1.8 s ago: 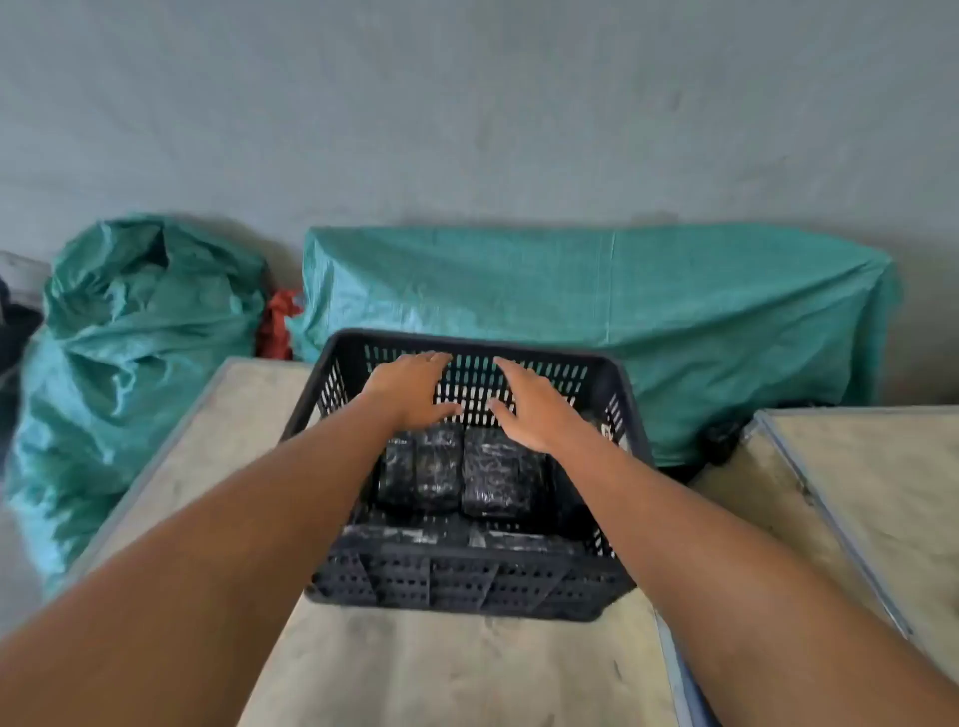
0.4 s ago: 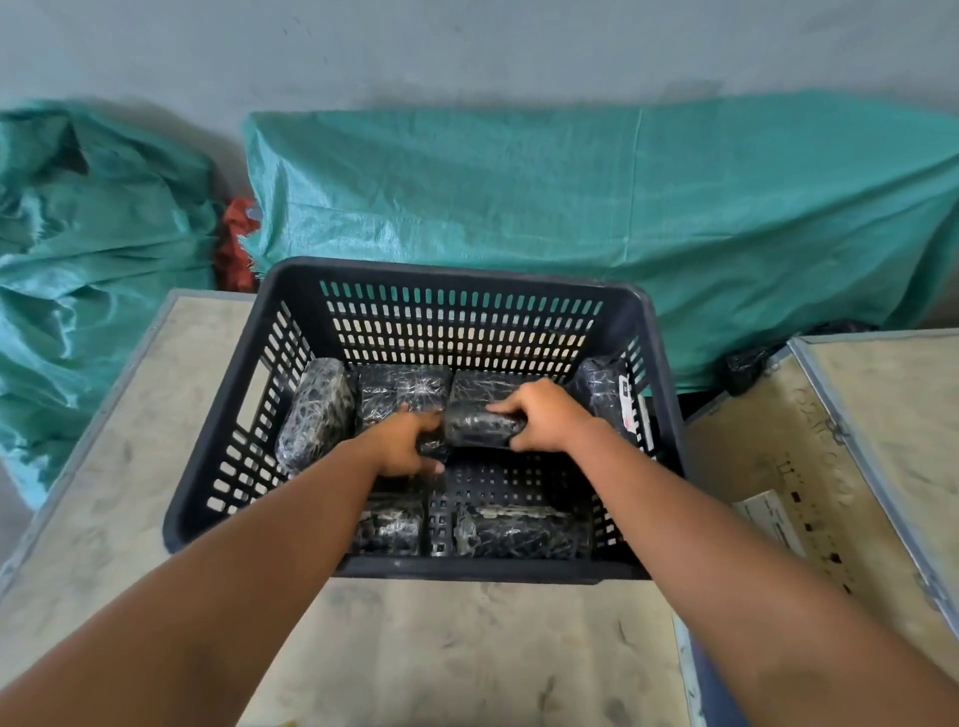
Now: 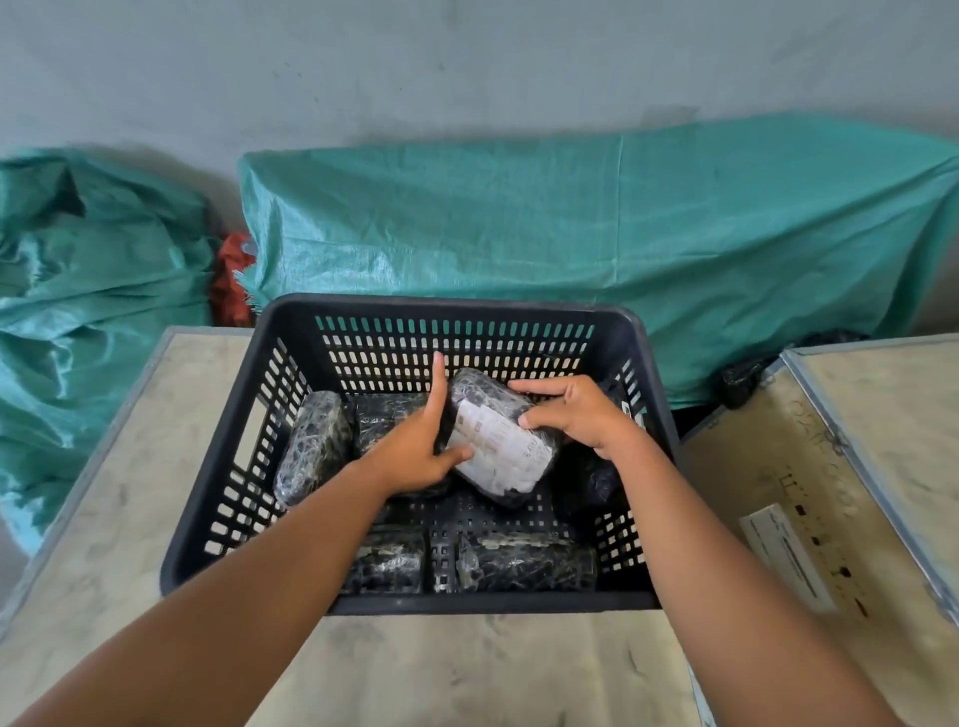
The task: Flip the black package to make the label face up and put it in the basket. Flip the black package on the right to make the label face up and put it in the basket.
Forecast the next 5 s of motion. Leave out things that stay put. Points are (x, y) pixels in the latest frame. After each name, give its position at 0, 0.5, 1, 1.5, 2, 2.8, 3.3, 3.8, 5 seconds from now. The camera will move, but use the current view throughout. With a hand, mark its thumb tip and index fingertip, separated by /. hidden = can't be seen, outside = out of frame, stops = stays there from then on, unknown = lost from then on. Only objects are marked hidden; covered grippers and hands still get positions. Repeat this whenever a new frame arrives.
black wrapped package with white label: (502, 438) (492, 421) (500, 427) (502, 440) (507, 459) (507, 459) (507, 459) (507, 459) hidden
black package with red-marked label: (593, 477) (593, 477) (593, 477) (593, 477) (593, 477) (586, 473) (708, 697) hidden (516, 412)
left hand: (472, 452)/(439, 358) (471, 412)/(460, 352) (485, 463)/(460, 379) (482, 478)/(474, 419) (477, 481)/(473, 421) (473, 469)/(483, 419) (554, 473)/(502, 361) (445, 384)/(466, 336) (482, 463)/(475, 393)
right hand: (518, 426)/(506, 387) (510, 416)/(508, 377) (505, 451)/(507, 382) (533, 470)/(511, 411) (533, 390)/(537, 357) (560, 443)/(573, 398) (567, 360)/(573, 329) (571, 363)/(576, 316) (520, 445)/(527, 388)

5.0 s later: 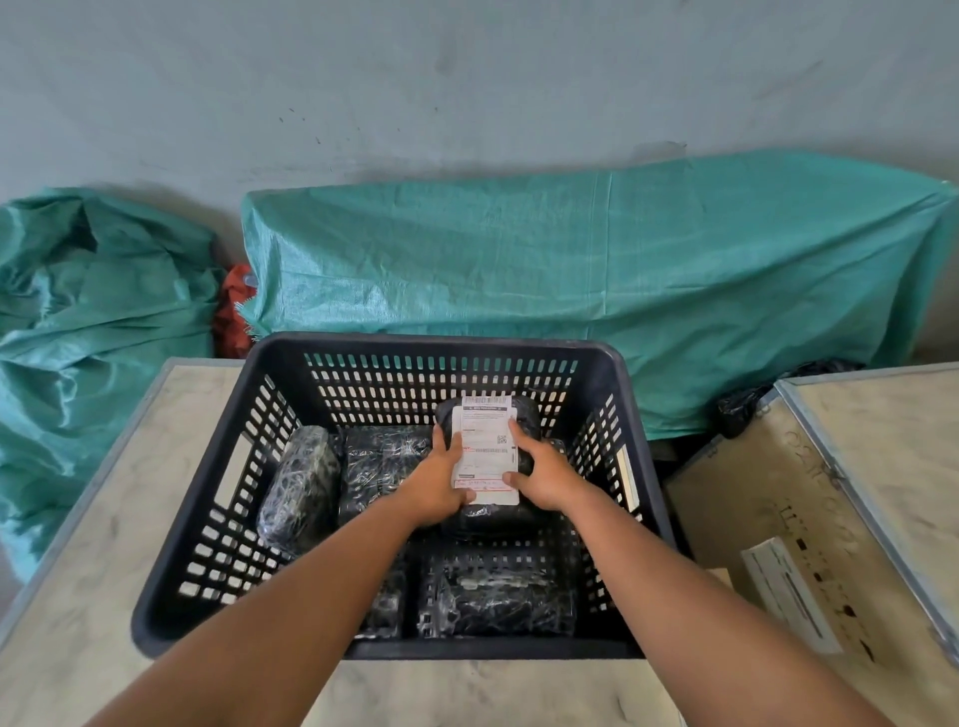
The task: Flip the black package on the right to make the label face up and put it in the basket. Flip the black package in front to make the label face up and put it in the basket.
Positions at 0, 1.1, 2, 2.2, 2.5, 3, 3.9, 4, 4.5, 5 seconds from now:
black package with red-marked label: (487, 456) (479, 566) (479, 566) (479, 566) hidden hidden hidden hidden hidden hidden
black wrapped package with white label: (498, 598) (504, 595) (495, 569) (484, 560) (481, 524) (504, 453) stops
left hand: (467, 499)/(461, 427) (460, 616)/(499, 583) (452, 568)/(487, 532) (437, 527)/(469, 492) (408, 442)/(442, 411) (475, 489)/(470, 412) (479, 496)/(462, 424) (480, 496)/(461, 424) (456, 492)/(425, 406) (260, 487)/(247, 426)
right hand: (505, 480)/(513, 421) (543, 622)/(513, 605) (537, 558)/(513, 555) (529, 543)/(522, 511) (522, 562)/(535, 452) (535, 438)/(541, 380) (502, 477)/(528, 400) (502, 476)/(529, 399) (498, 468)/(524, 403) (369, 465)/(368, 409)

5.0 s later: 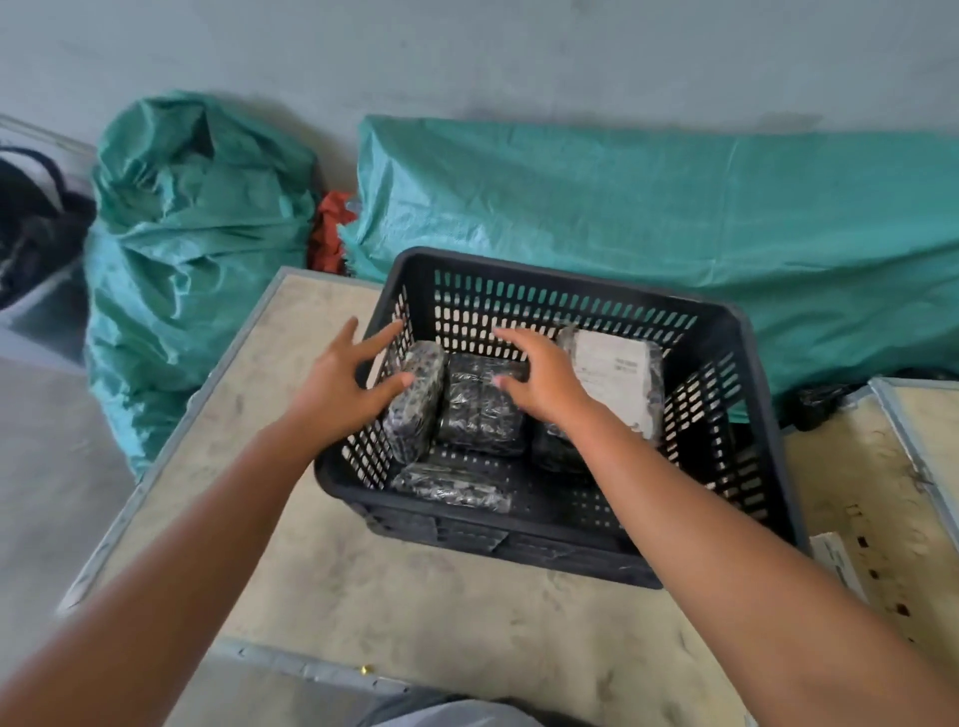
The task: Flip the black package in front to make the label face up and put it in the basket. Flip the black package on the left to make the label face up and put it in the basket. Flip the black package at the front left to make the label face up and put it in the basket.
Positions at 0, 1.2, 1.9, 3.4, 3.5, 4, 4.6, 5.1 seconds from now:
black wrapped package with white label: (482, 403) (469, 381) (548, 328) (493, 383) (490, 392) (490, 392) (480, 420) (480, 420)
left hand: (412, 378)/(402, 323) (390, 373)/(387, 317) (477, 356)/(479, 327) (471, 425)/(465, 356) (471, 430)/(465, 371) (457, 409)/(468, 388) (378, 362)/(383, 329) (381, 389)/(387, 341)
right hand: (494, 380)/(496, 329) (485, 402)/(462, 366) (599, 296)/(569, 252) (506, 416)/(517, 364) (508, 425)/(518, 381) (509, 431)/(511, 404) (403, 398)/(410, 353) (407, 433)/(426, 368)

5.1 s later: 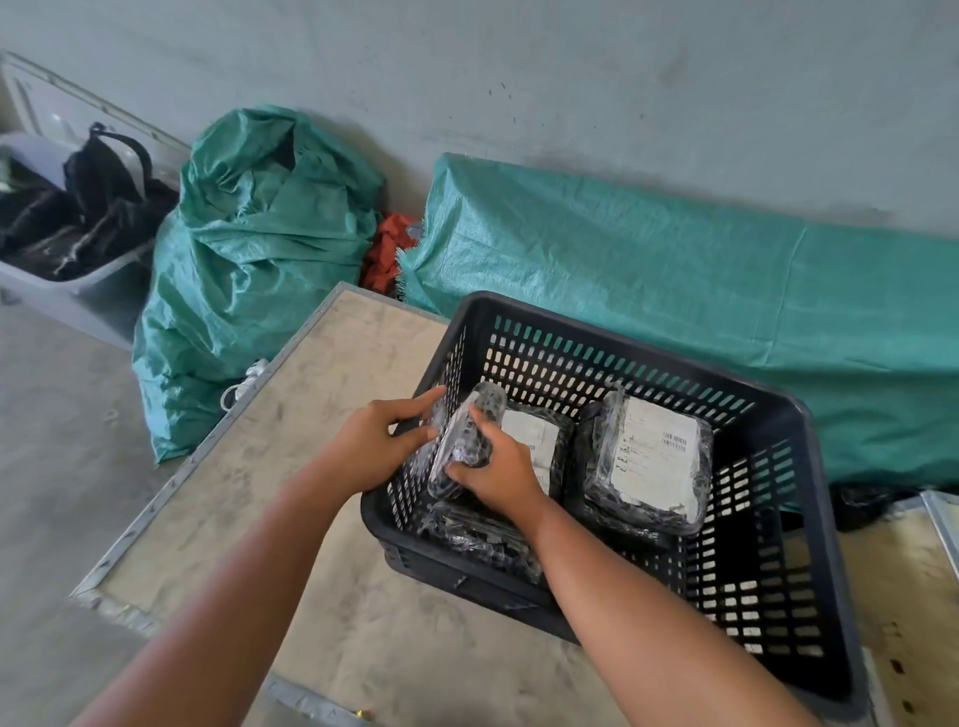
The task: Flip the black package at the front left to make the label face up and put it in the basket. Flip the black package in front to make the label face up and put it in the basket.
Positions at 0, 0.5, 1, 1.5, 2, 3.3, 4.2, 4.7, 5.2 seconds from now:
black wrapped package with white label: (466, 438) (500, 433) (579, 422) (559, 364) (535, 420) (540, 436) (534, 470) stops
black wrapped package with white label: (479, 540) (479, 540) (479, 540) (479, 540) (479, 540) (479, 540) (502, 520) (549, 482) (599, 392)
left hand: (433, 429)/(447, 383) (439, 422)/(448, 383) (532, 436)/(551, 395) (522, 383)/(535, 331) (500, 425)/(519, 382) (519, 422)/(538, 382) (469, 507)/(500, 467) (521, 449)/(510, 355) (529, 398)/(565, 334)
right hand: (445, 474)/(472, 410) (526, 421)/(523, 380) (663, 401)/(637, 346) (599, 402)/(633, 327) (541, 449)/(587, 395) (556, 455)/(560, 414) (526, 551)/(513, 522) (588, 472)/(579, 450) (657, 388)/(667, 346)

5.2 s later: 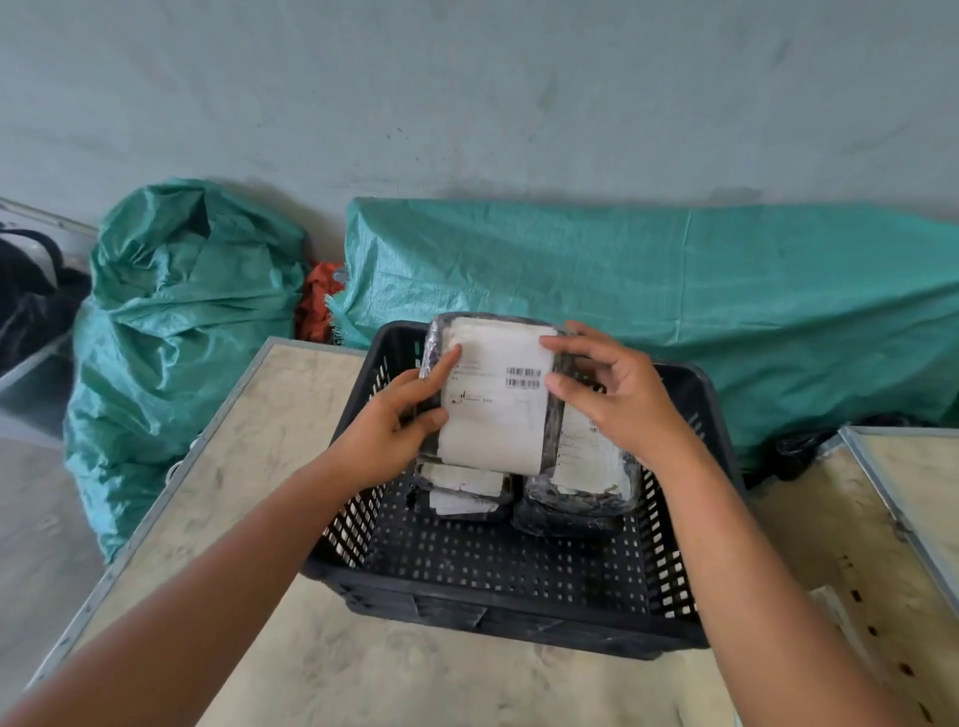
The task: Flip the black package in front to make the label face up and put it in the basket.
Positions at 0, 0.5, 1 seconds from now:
black wrapped package with white label: (493, 394) (483, 419) (480, 429)
left hand: (440, 413)/(455, 347) (450, 430)/(452, 376) (457, 443)/(451, 391)
right hand: (545, 380)/(543, 342) (485, 450)/(512, 381) (481, 456)/(511, 406)

